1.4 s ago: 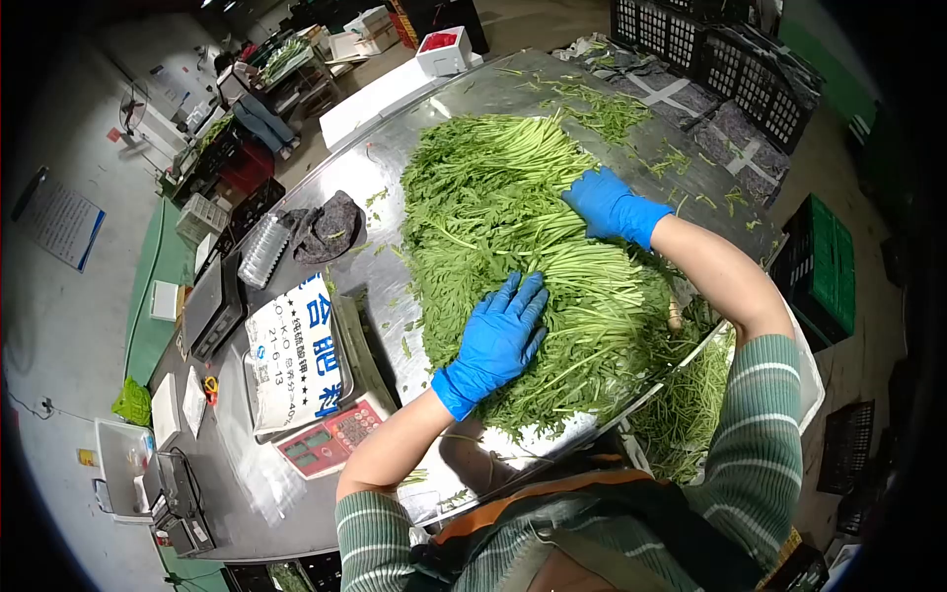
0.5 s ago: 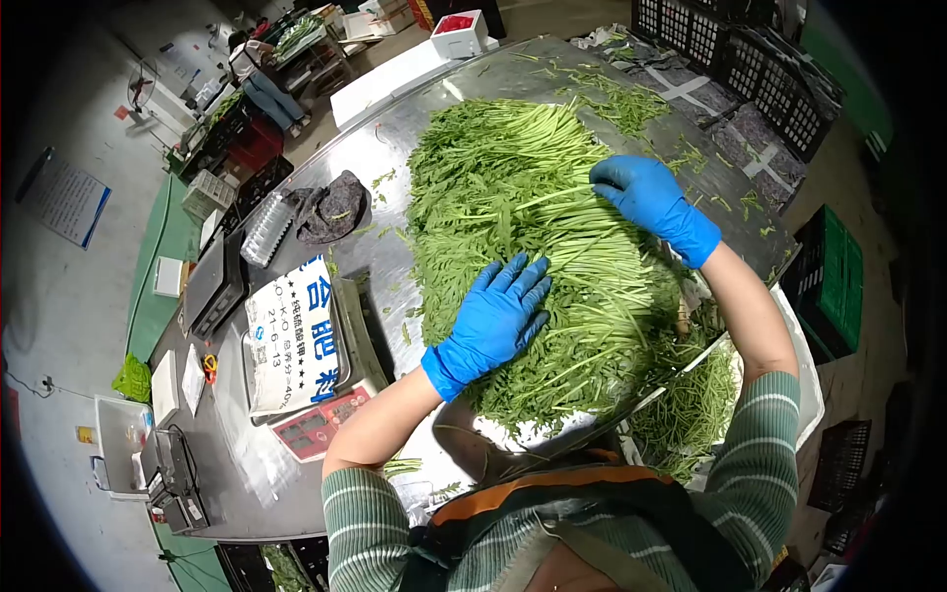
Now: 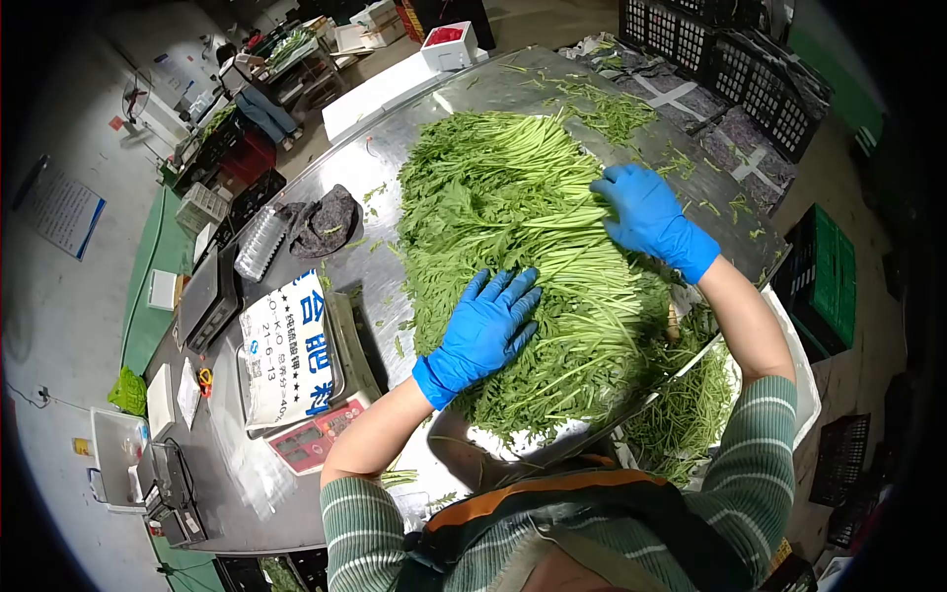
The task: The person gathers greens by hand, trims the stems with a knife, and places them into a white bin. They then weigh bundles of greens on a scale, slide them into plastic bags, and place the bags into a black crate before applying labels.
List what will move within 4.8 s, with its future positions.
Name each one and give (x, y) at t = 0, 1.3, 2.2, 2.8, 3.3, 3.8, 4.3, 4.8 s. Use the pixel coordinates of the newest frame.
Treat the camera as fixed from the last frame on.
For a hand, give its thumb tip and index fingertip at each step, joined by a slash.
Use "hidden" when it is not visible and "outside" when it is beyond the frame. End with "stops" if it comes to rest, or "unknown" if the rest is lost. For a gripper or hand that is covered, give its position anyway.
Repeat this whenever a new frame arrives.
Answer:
wooden-handled curved knife: (673, 317) (673, 317) (673, 317) (673, 317) (673, 317) (662, 285) (751, 332) (717, 393)
bunch of leafy greens: hidden (535, 176) (318, 201) (315, 453) (404, 485) (612, 469) (730, 415) (767, 434)
left hand: (534, 324)/(538, 288) (538, 195)/(531, 178) (300, 175)/(309, 166) (389, 390)/(403, 366) (443, 471)/(448, 449) (622, 485)/(627, 473) (715, 382)/(717, 396) (745, 419)/(735, 431)
right hand: (613, 220)/(599, 190) (567, 204)/(574, 164) (526, 263)/(532, 230) (317, 367)/(331, 325) (403, 453)/(405, 417) (664, 299)/(671, 304) (753, 379)/(761, 364) (733, 424)/(739, 409)

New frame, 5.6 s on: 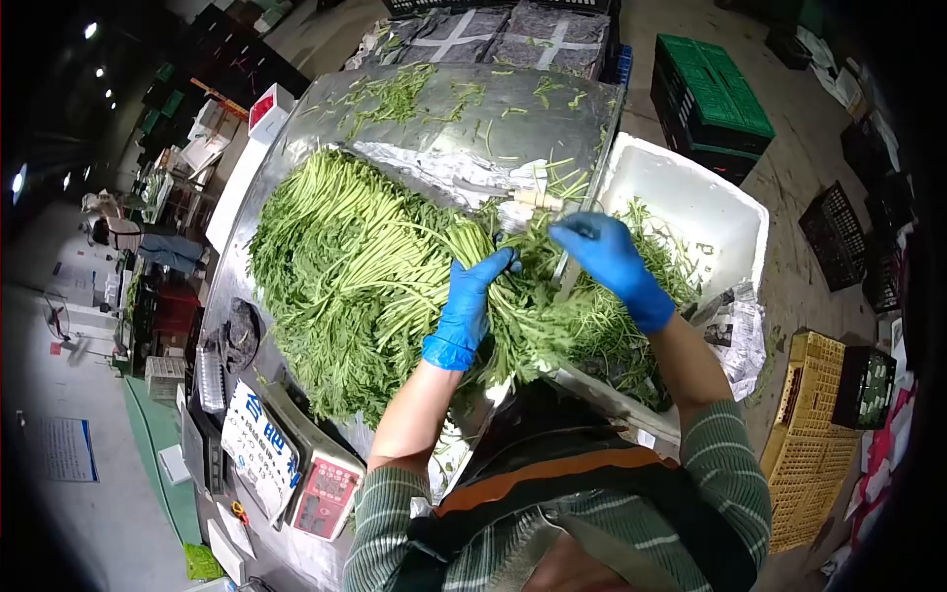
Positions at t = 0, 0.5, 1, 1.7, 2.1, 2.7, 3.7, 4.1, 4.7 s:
bunch of leafy greens: (503, 296) (624, 302) (624, 276) (387, 467) (237, 483) (260, 480) stops
bunch of leafy greens: hidden hidden hidden hidden hidden hidden (291, 292) (312, 309) (279, 306)
left hand: (509, 253)/(504, 239) (552, 201)/(563, 203) (620, 326)/(609, 295) (409, 482)/(409, 437) (252, 470)/(241, 459) (286, 427)/(265, 398) (295, 287)/(289, 265) (328, 296)/(276, 268) (413, 331)/(386, 307)
right hand: (547, 242)/(551, 227) (638, 327)/(635, 289) (638, 293)/(649, 262) (380, 405)/(386, 404) (500, 319)/(502, 288) (390, 282)/(368, 261) (327, 304)/(335, 263) (289, 266)/(291, 251) (191, 223)/(187, 215)

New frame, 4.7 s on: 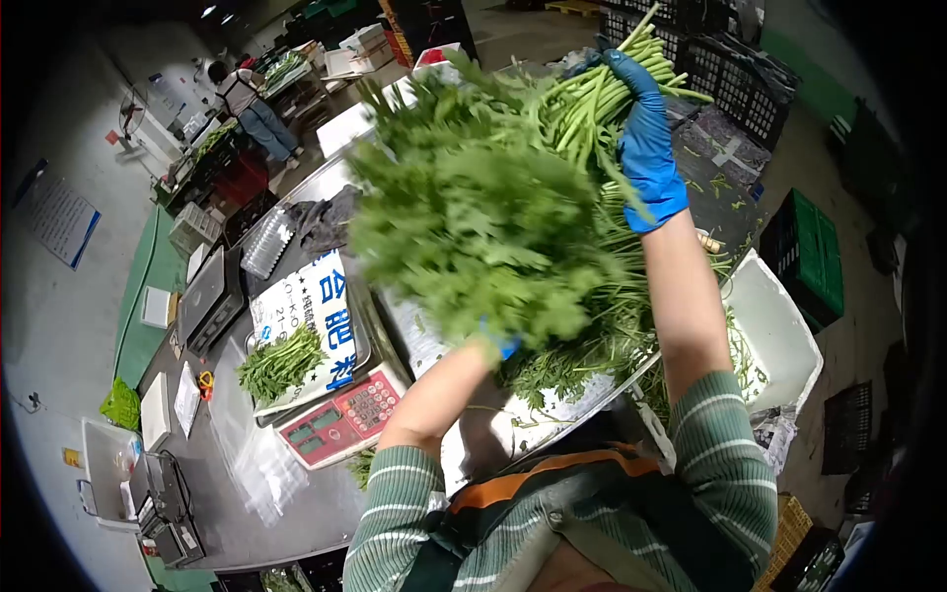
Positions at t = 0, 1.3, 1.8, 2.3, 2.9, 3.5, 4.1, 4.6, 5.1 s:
wooden-handled curved knife: (707, 241) (707, 241) (723, 237) (737, 221) (734, 314) (765, 339) (688, 271) stops
bunch of leafy greens: (511, 192) (707, 320) (679, 272) (682, 279) (730, 338) (696, 297) (685, 280) (730, 391) (673, 309)
left hand: (566, 302)/(548, 269) (722, 315)/(697, 261) (689, 257)/(695, 259) (687, 249)/(697, 258) (746, 320)/(756, 330) (720, 320)/(721, 313) (711, 266)/(701, 244) (720, 361)/(716, 334) (700, 324)/(692, 297)
right hand: (618, 62)/(598, 53) (729, 267)/(720, 257) (691, 224)/(678, 207) (735, 243)/(743, 236) (750, 336)/(754, 327) (765, 366)/(767, 362) (700, 294)/(699, 255) (749, 404)/(746, 397) (686, 366)/(700, 310)

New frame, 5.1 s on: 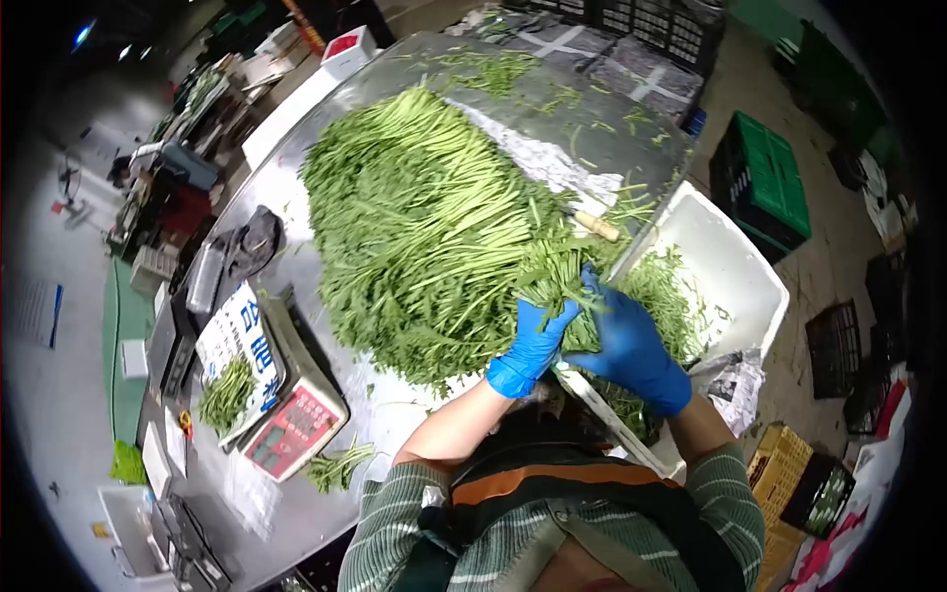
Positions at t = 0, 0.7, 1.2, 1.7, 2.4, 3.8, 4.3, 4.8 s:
white sheet with blue print: (240, 352) (240, 352) (240, 352) (240, 352) (240, 352) (240, 352) (257, 376) (237, 389)
bunch of leafy greens: (555, 284) (184, 414) (190, 431) (199, 426) (212, 409) (210, 402) (231, 379) (204, 437)
left hand: (580, 302)/(570, 269) (208, 407)/(192, 379) (170, 411)/(149, 387) (185, 401)/(168, 379) (189, 384)/(194, 376) (233, 419)/(213, 380) (233, 358)/(224, 352) (233, 422)/(219, 409)
right hand: (575, 349)/(582, 284) (449, 358)/(456, 338) (282, 404)/(274, 393) (223, 420)/(211, 406) (236, 401)/(212, 379) (242, 412)/(241, 407) (237, 371)/(243, 364) (227, 379)/(223, 375)

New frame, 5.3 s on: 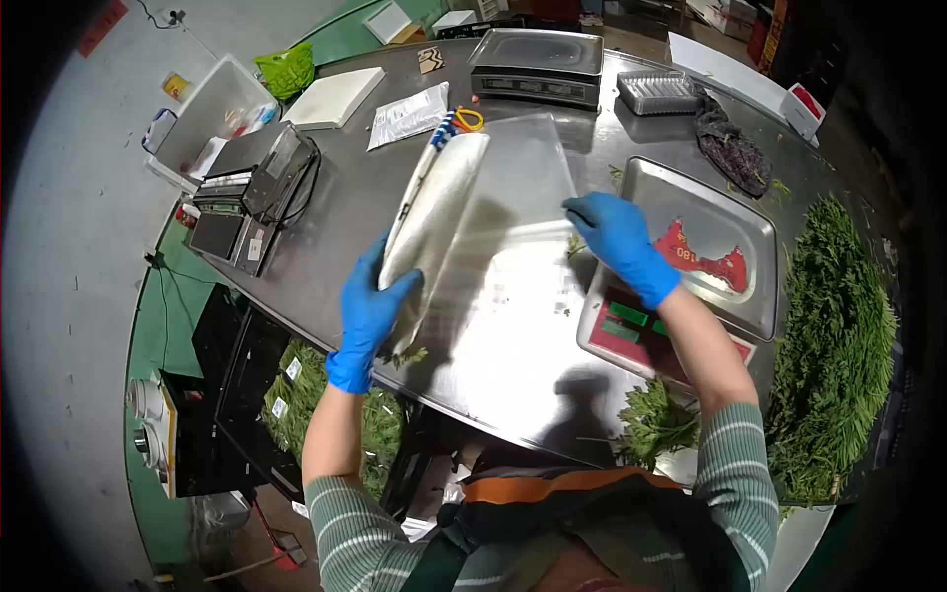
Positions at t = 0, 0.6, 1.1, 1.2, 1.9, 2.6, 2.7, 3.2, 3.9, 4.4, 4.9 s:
white sheet with blue print: (429, 222) (377, 261) (400, 285) (392, 300) (476, 288) (496, 265) (489, 234) (461, 298) (678, 210) stops
bunch of leafy greens: hidden hidden hidden hidden (479, 375) (474, 232) (468, 251) (454, 271) (471, 315) (486, 313) (491, 328)
clear plastic bag: (518, 185) (500, 183) (484, 196) (481, 206) (486, 269) (488, 271) (479, 276) (473, 304) (486, 323) (497, 325) (500, 337)
left hand: (418, 274)/(391, 231) (346, 323)/(334, 284) (378, 339)/(386, 298) (388, 345)/(397, 303) (447, 323)/(444, 303) (401, 247)/(424, 199) (386, 254)/(414, 208) (392, 276)/(424, 234) (493, 361)/(492, 306) (480, 442)/(509, 393) (474, 431)/(498, 413)
right hand: (572, 216)/(570, 206) (498, 211)/(499, 209) (450, 215)/(454, 214) (432, 237)/(432, 236) (480, 340)/(489, 304) (563, 207)/(548, 229) (548, 206)/(537, 230) (516, 282)/(475, 268) (696, 301)/(687, 265) (556, 405)/(554, 402) (600, 456)/(593, 453)

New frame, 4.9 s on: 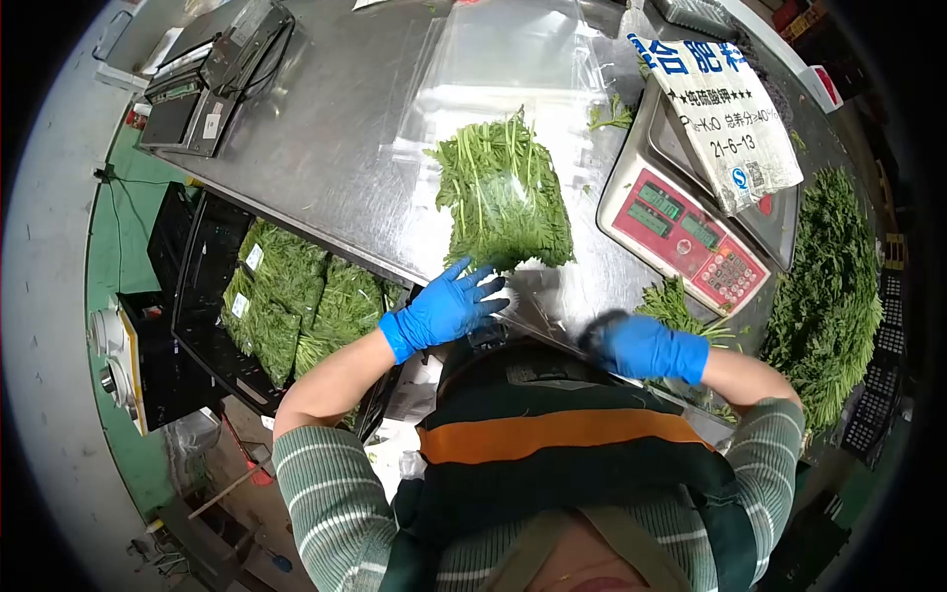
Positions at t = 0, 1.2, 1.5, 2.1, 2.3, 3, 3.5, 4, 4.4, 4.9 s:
white sheet with blue print: (721, 118) (721, 118) (721, 118) (722, 124) (782, 203) (767, 186) stops
bunch of leafy greens: (503, 195) (374, 213) (231, 263) hidden hidden hidden hidden hidden hidden hidden
clear plastic bag: (505, 210) (374, 213) (231, 263) hidden hidden hidden hidden hidden hidden hidden
bunch of leafy greens: hidden hidden hidden hidden hidden (825, 388) (825, 392) (828, 398) (827, 396) (792, 402)
left hand: (477, 319)/(507, 297) (350, 237)/(337, 223) (220, 293)/(230, 279) (610, 70)/(625, 45) (816, 316)/(843, 298) (810, 402)/(842, 379) (810, 400)/(844, 389) (819, 398)/(836, 388) (822, 402)/(837, 379) (798, 417)/(817, 418)
right hand: (624, 357)/(614, 352) (399, 187)/(392, 185) (511, 158)/(501, 151) (712, 215)/(722, 195) (785, 333)/(809, 305) (816, 410)/(835, 389) (815, 407)/(834, 396) (813, 447)/(822, 445) (806, 445)/(810, 442) (770, 411)/(781, 400)

